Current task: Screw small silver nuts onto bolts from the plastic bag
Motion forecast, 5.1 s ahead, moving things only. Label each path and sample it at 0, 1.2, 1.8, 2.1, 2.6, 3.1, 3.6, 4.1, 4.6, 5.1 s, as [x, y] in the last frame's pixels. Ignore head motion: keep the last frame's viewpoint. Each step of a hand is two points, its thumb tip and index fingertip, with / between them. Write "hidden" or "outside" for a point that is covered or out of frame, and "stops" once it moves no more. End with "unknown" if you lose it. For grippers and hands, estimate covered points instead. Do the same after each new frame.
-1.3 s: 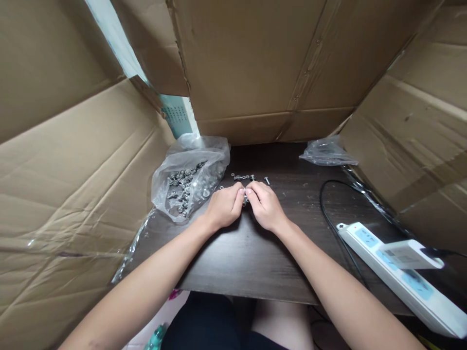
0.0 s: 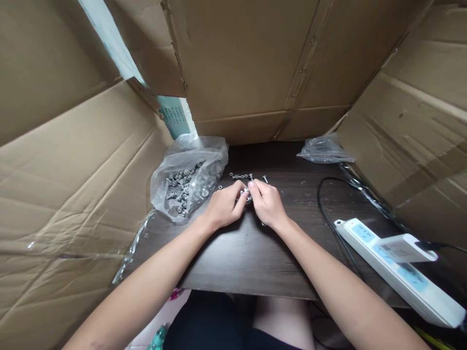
left hand: [246, 194]/[245, 195] [246, 195]/[245, 193] [244, 194]/[245, 193] [244, 193]/[245, 192] [246, 195]/[246, 193] [246, 194]/[247, 193] [247, 193]/[247, 191] [247, 193]/[247, 193] [243, 192]/[239, 202] [244, 193]/[241, 201]

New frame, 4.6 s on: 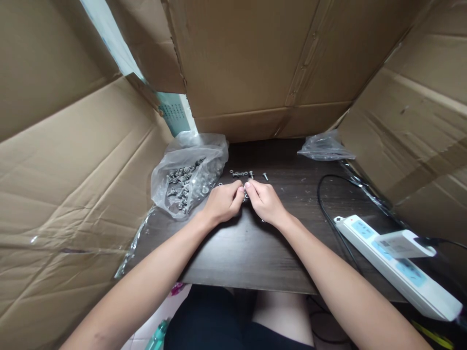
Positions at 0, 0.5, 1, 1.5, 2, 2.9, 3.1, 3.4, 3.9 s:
right hand: [246, 184]/[253, 196] [247, 187]/[250, 194] [247, 187]/[248, 193] [247, 186]/[247, 192] [248, 182]/[249, 191] [246, 184]/[246, 193] [247, 190]/[246, 188] [249, 183]/[247, 189] [248, 189]/[247, 176]

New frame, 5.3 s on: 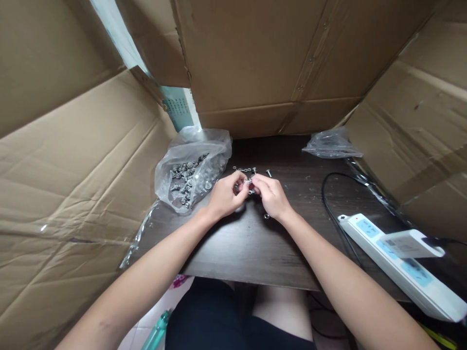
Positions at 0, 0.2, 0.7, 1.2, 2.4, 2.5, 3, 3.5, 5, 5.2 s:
left hand: [248, 185]/[246, 185] [248, 184]/[247, 184] [248, 185]/[247, 185] [249, 185]/[248, 185] [252, 191]/[250, 195] [253, 191]/[250, 196] [249, 186]/[243, 194] stops

